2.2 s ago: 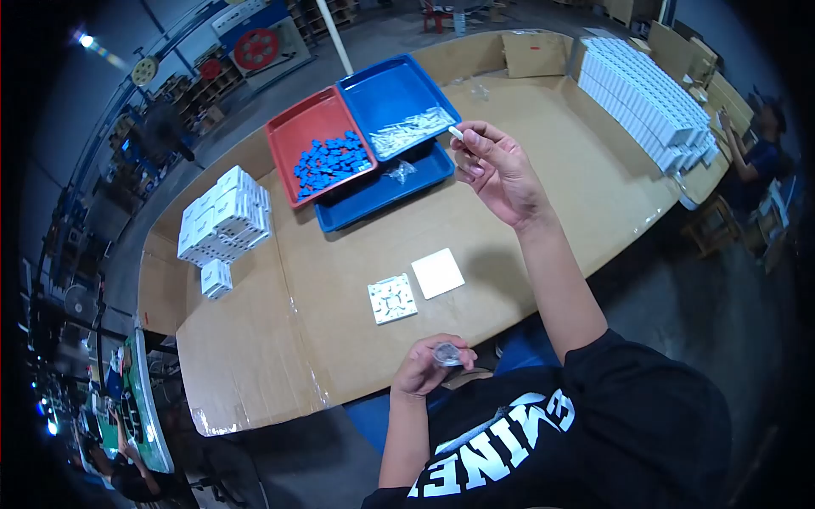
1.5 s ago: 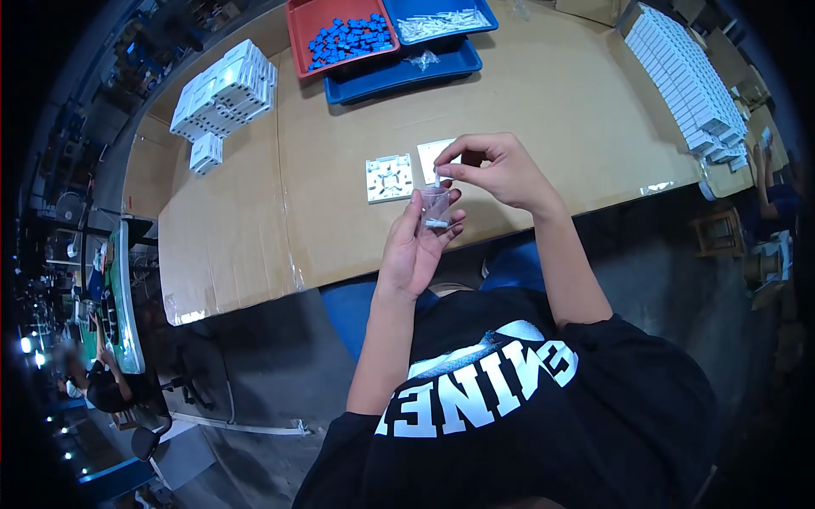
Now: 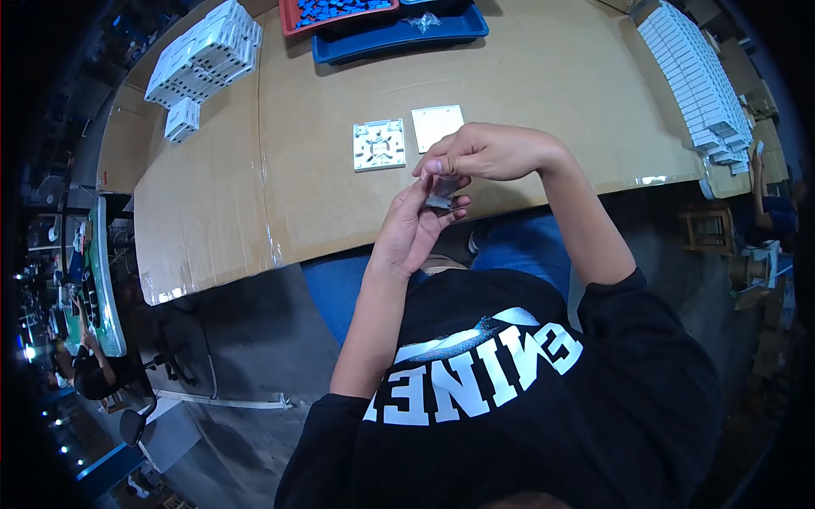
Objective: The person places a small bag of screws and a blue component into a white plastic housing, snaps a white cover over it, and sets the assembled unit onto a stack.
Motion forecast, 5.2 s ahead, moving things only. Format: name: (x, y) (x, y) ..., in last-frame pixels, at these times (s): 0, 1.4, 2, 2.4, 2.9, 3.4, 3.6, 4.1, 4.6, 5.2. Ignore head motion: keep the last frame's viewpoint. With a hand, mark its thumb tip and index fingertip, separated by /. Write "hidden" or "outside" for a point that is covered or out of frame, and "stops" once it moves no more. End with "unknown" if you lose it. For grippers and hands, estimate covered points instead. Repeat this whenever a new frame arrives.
small clear zip bag: (441, 193) (437, 180) (473, 200) (431, 112) (442, 162) (434, 165) (436, 163) (438, 155) (439, 152) (430, 151)
thin clear sleeve tube: hidden hidden outside (479, 51) hidden hidden hidden hidden hidden hidden
left hand: (419, 173)/(449, 170) (415, 162)/(457, 165) (449, 175)/(503, 181) (392, 87)/(449, 84) (425, 132)/(458, 134) (409, 134)/(443, 132) (418, 137)/(453, 135) (432, 146)/(433, 141) (422, 142)/(420, 135) (406, 137)/(406, 132)
right hand: (430, 170)/(427, 184) outside outside (521, 49)/(515, 35) (460, 140)/(451, 132) (452, 159)/(444, 151) (458, 160)/(451, 153) (456, 153)/(462, 139) (446, 140)/(443, 113) (443, 133)/(439, 127)

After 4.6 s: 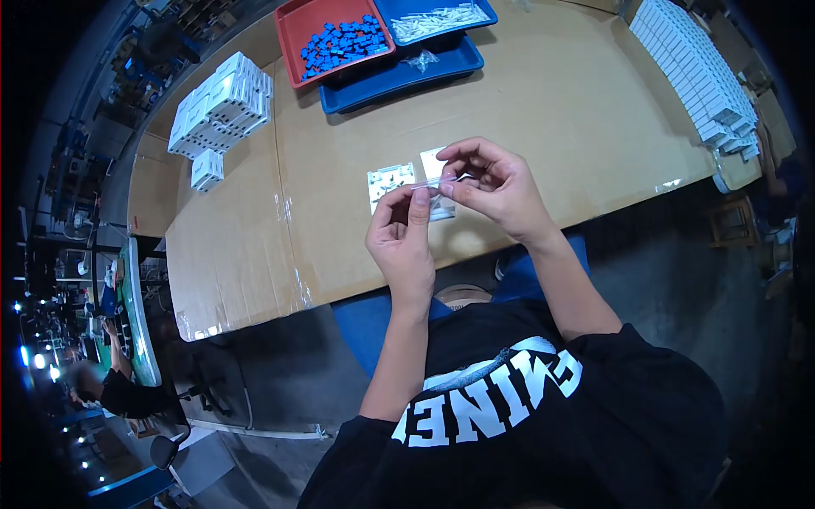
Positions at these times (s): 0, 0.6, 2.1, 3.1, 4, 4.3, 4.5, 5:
left hand: (422, 194)/(421, 186) (407, 191)/(407, 185) (424, 193)/(420, 184) (425, 194)/(427, 187) (410, 194)/(419, 188) (389, 191)/(422, 187) (411, 197)/(446, 206) (417, 194)/(418, 196)
right hand: (443, 190)/(439, 163) (441, 183)/(437, 176) (441, 188)/(437, 183) (448, 187)/(443, 179) (450, 181)/(440, 180) (446, 183)/(435, 185) (451, 180)/(442, 181) (449, 193)/(431, 188)

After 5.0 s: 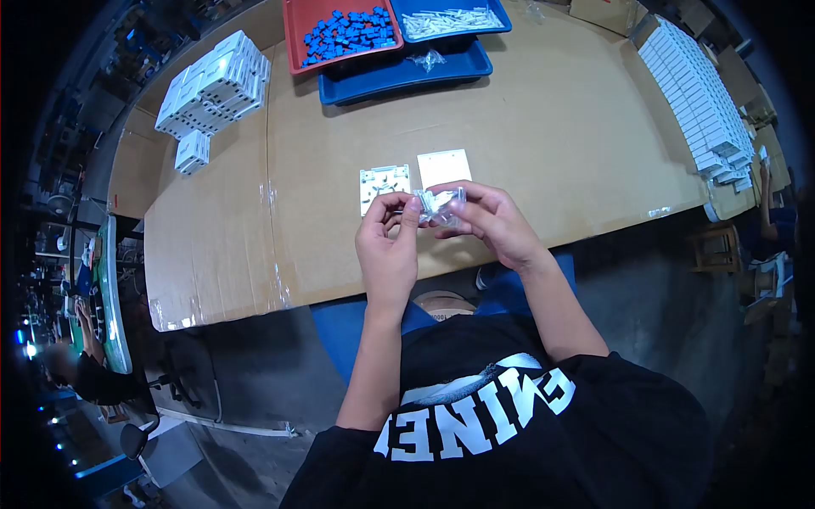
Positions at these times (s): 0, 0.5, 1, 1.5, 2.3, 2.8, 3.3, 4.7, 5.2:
small clear zip bag: (439, 206) (438, 201) (434, 194) (433, 198) (430, 207) (421, 207) (422, 212) (386, 192) (388, 198)
left hand: (416, 200)/(417, 202) (419, 202)/(409, 186) (427, 204)/(412, 181) (427, 203)/(422, 185) (419, 213)/(412, 191) (409, 208)/(409, 187) (408, 215)/(405, 196) (376, 196)/(374, 187) (379, 211)/(377, 197)
right hand: (451, 202)/(431, 195) (441, 214)/(434, 199) (443, 199)/(437, 190) (445, 198)/(440, 193) (442, 203)/(439, 198) (439, 205)/(434, 198) (434, 209)/(427, 200) (410, 198)/(399, 194) (404, 208)/(402, 198)

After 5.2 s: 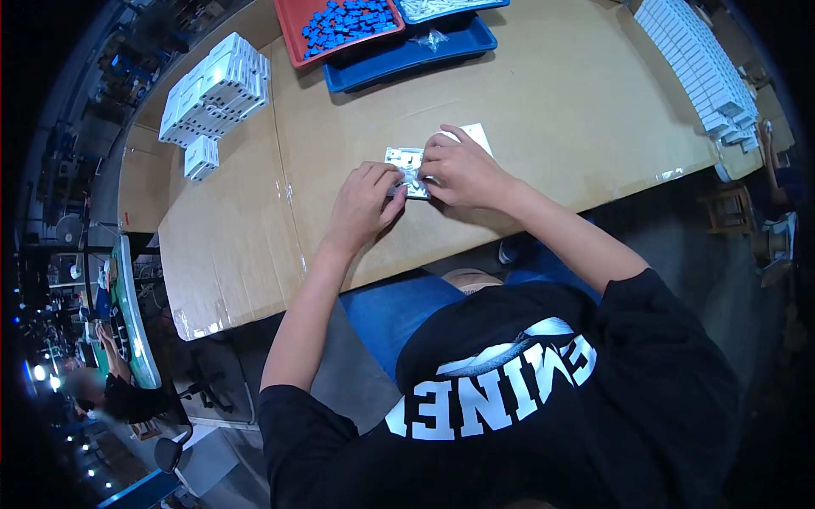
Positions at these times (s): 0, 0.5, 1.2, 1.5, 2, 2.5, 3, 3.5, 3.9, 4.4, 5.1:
small clear zip bag: (411, 177) (412, 179) (417, 178) (421, 179) (424, 178) (429, 180) (431, 181) (435, 178) (431, 180) stops
white plastic housing: (409, 172) (409, 172) (409, 172) (409, 172) (409, 172) (409, 172) (430, 184) stops
left hand: (404, 191)/(401, 178) (412, 201)/(410, 180) (417, 210)/(413, 186) (422, 207)/(418, 185) (421, 204)/(419, 186) (432, 220)/(428, 191) (433, 217)/(425, 182) (445, 216)/(436, 184) (440, 214)/(429, 175) (419, 215)/(393, 163) (419, 211)/(389, 165)
right hand: (428, 185)/(426, 176) (430, 183)/(434, 178) (436, 179)/(438, 177) (438, 179)/(440, 176) (441, 181)/(443, 175) (448, 183)/(449, 176) (466, 179)/(454, 175) (468, 188)/(455, 182) (462, 173)/(446, 170) (434, 63)/(425, 63) outside

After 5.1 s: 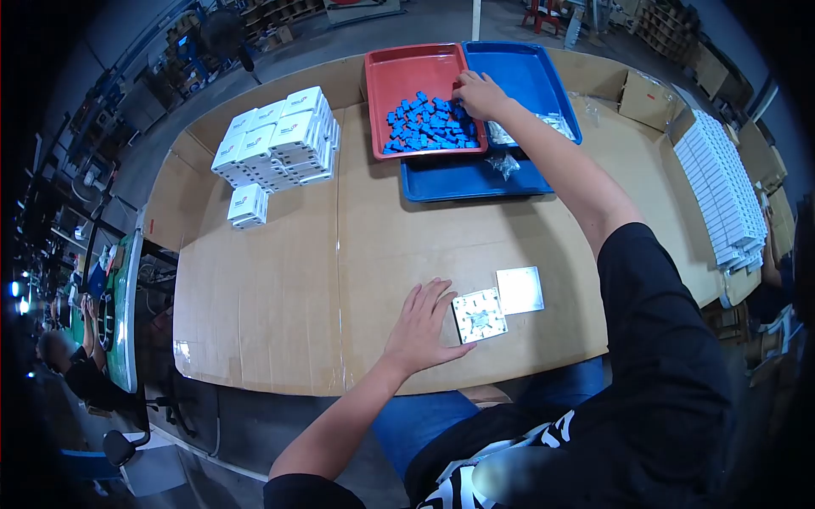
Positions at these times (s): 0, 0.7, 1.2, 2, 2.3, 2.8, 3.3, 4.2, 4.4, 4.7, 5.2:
blue plastic connector: hidden (458, 82) (537, 127) (561, 243) (547, 254) (530, 265) (477, 302) (460, 306) (459, 303) (460, 300) (469, 307)
right hand: (465, 101)/(456, 97) (457, 88)/(455, 80) (557, 137)/(537, 127) (575, 243)/(561, 222) (554, 268)/(550, 239) (530, 278)/(533, 259) (483, 310)/(482, 292) (466, 317)/(462, 299) (464, 335)/(463, 305) (461, 346)/(464, 299) (461, 351)/(464, 297)

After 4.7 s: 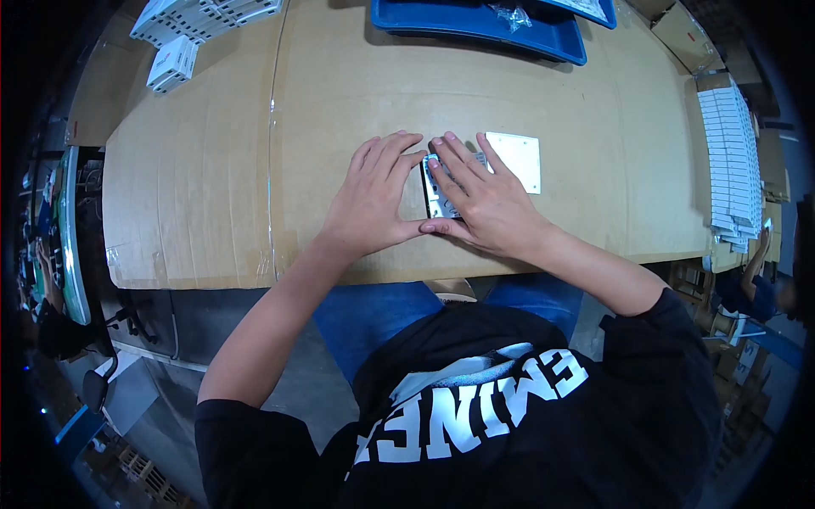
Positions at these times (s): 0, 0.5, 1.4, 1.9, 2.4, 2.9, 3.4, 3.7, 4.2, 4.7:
small clear zip bag: hidden hidden (455, 212) (444, 245) (451, 245) (471, 238) (487, 243) (480, 244) (463, 255) (473, 254)
white plastic housing: (444, 190) (444, 190) (448, 200) (440, 237) (444, 238) (461, 234) (470, 239) (466, 239) (451, 258) (466, 256)
white square cover: (516, 160) (516, 160) (538, 183) (541, 189) (578, 192) (568, 189) (559, 212) stops
blue plastic connector: (433, 162) (446, 172) (474, 194) (481, 273) (487, 273) (494, 277) (496, 283) (488, 280) (458, 303) (475, 299)
left hand: (431, 221)/(425, 153) (435, 226)/(427, 152) (471, 244)/(438, 175) (401, 229)/(460, 198) (416, 243)/(471, 211) (451, 252)/(478, 233) (469, 250)/(472, 232) (469, 248)/(463, 224) (454, 242)/(442, 232) (463, 247)/(466, 240)
right hand: (429, 226)/(440, 160) (428, 233)/(439, 158) (546, 212)/(545, 177) (543, 195)/(559, 167) (609, 197)/(579, 158) (561, 211)/(568, 161) (508, 250)/(506, 237) (488, 245)/(485, 234) (475, 265)/(480, 258) (492, 260)/(490, 253)

